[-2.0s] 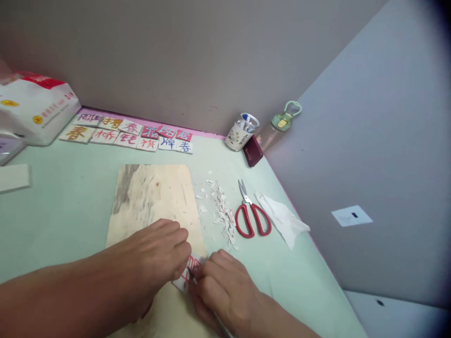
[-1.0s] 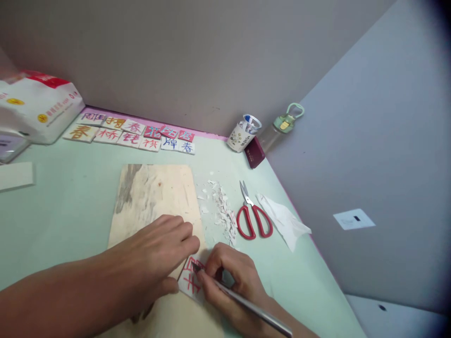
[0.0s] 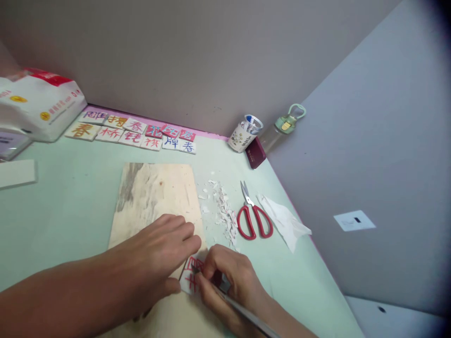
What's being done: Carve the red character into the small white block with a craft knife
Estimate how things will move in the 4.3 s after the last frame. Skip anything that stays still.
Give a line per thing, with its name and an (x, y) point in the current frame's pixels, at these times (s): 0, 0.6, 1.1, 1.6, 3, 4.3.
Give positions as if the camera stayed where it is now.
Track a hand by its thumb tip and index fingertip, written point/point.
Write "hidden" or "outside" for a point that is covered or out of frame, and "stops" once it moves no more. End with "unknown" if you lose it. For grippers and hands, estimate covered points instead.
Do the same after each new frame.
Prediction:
small white block with red character: (195, 275) (195, 273) (191, 273) (186, 273) stops
silver craft knife: (239, 307) (250, 277) (251, 253) (252, 280) (249, 308) (250, 311)
left hand: (168, 283)/(185, 268) (168, 269)/(194, 264) (165, 281)/(192, 267) (167, 287)/(187, 262) (166, 284)/(191, 270) (167, 286)/(189, 272)
right hand: (203, 278)/(211, 290) (209, 271)/(223, 276) (219, 255)/(225, 260) (212, 270)/(225, 278) (210, 282)/(220, 295) (212, 288)/(223, 300)

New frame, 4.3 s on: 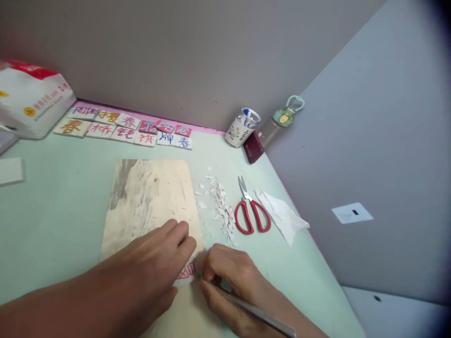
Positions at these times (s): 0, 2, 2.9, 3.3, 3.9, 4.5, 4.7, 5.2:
small white block with red character: (183, 269) (180, 272) (183, 279) (183, 286) (194, 279) stops
silver craft knife: (246, 305) (244, 294) (245, 285) (244, 291) (248, 293) (250, 303) stops
left hand: (163, 282)/(186, 268) (157, 272)/(176, 264) (151, 287)/(178, 262) (157, 283)/(162, 282) (172, 284)/(192, 268) (171, 285)/(188, 271) (174, 284)/(188, 271) (172, 281)/(186, 274)
right hand: (208, 283)/(219, 295) (206, 281)/(216, 288) (207, 275)/(220, 283) (206, 280)/(220, 288) (212, 273)/(221, 283) (209, 277)/(221, 288) stops

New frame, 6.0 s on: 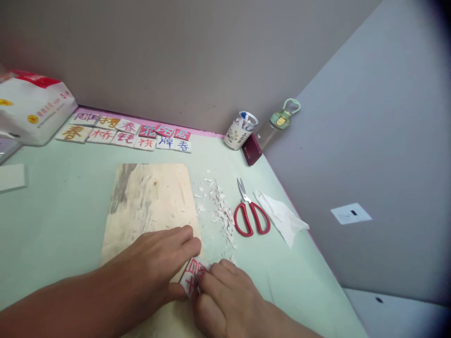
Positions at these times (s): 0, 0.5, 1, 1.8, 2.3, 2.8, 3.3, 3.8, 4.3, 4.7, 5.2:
small white block with red character: (195, 279) (193, 280) (194, 277) (190, 282) (187, 280) stops
silver craft knife: (197, 288) (196, 287) (236, 311) (254, 284) (252, 265) (250, 292) (246, 301) (244, 313) (248, 310) (249, 306) (250, 301)
left hand: (171, 280)/(186, 269) (186, 260)/(186, 278) (169, 250)/(160, 268) (167, 280)/(192, 271) (156, 294)/(189, 274) unknown
right hand: (202, 292)/(201, 317) (200, 294)/(200, 320) (206, 280)/(217, 303) (212, 289)/(228, 286) (212, 274)/(216, 271) (206, 287)/(214, 290) (204, 284)/(214, 292) (204, 283)/(219, 300) (208, 284)/(220, 299) (209, 286)/(221, 297) (211, 287)/(223, 294)

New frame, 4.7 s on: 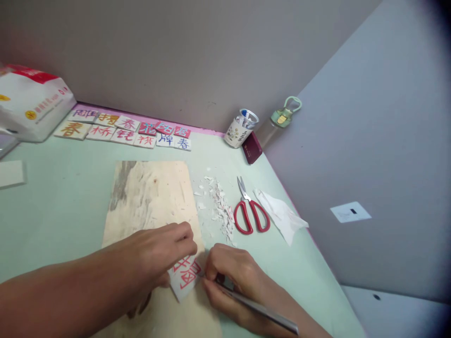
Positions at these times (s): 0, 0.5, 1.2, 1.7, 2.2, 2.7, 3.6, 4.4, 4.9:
small white block with red character: (185, 274) (185, 274) (182, 277) (182, 279) (184, 281) (188, 281) (191, 283) (191, 284) (193, 279)
silver craft knife: (248, 302) (249, 297) (247, 291) (245, 288) (244, 280) (244, 275) (249, 308) (247, 311) (196, 293)
left hand: (159, 285)/(180, 273) (159, 282)/(178, 274) (153, 283)/(178, 272) (151, 287)/(178, 273) (162, 294)/(188, 271) (162, 315)/(190, 273) (179, 292)/(189, 273) (177, 298)/(188, 273) (171, 283)/(189, 271)
right hand: (209, 283)/(220, 293) (210, 284)/(222, 291) (207, 278)/(219, 286) (206, 277)/(219, 286) (206, 271)/(222, 282) (206, 265)/(220, 277) (208, 278)/(220, 293) (206, 283)/(217, 297) (197, 306)/(202, 326)

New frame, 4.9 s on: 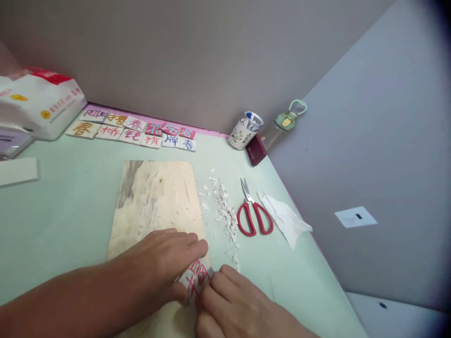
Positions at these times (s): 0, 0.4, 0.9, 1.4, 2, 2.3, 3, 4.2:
small white block with red character: (197, 279) (195, 283) (187, 290) (186, 284) (186, 285) (187, 276) (188, 279) hidden
silver craft knife: (199, 292) (202, 288) (195, 293) (215, 314) (224, 317) (256, 309) (247, 302) (259, 290)
left hand: (175, 282)/(192, 270) (191, 264)/(189, 279) (176, 270)/(176, 289) (171, 266)/(163, 284) (157, 289)/(184, 268) (160, 278)/(184, 271) (162, 279)/(188, 274) unknown
right hand: (201, 305)/(205, 325) (207, 295)/(206, 316) (198, 293)/(198, 314) (197, 291)/(201, 314) (204, 291)/(212, 314) (213, 285)/(226, 297) (205, 282)/(218, 294) (216, 266)/(231, 280)

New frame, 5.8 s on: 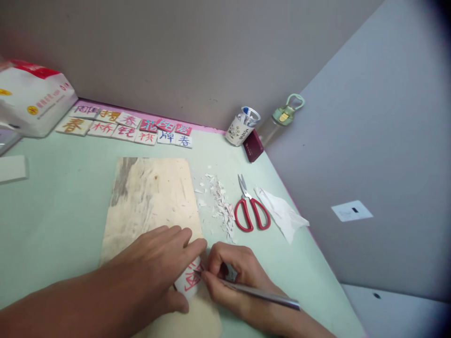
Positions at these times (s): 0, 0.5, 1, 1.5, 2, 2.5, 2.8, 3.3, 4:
small white block with red character: (190, 276) (190, 278) (196, 269) stops
silver craft knife: (247, 290) (249, 293) (257, 293) (258, 296) (259, 301) (256, 302) stops
left hand: (167, 299)/(196, 261) (162, 280)/(188, 272) (171, 282)/(193, 264) (179, 282)/(193, 264) (178, 280)/(194, 263) (179, 277)/(195, 261) (180, 275)/(196, 260) (184, 271)/(196, 260) (183, 278)/(193, 264)
right hand: (207, 280)/(223, 286) (208, 279)/(220, 285) (213, 272)/(224, 282) (214, 271)/(224, 284) (215, 270)/(227, 287) (212, 268)/(222, 284) stops

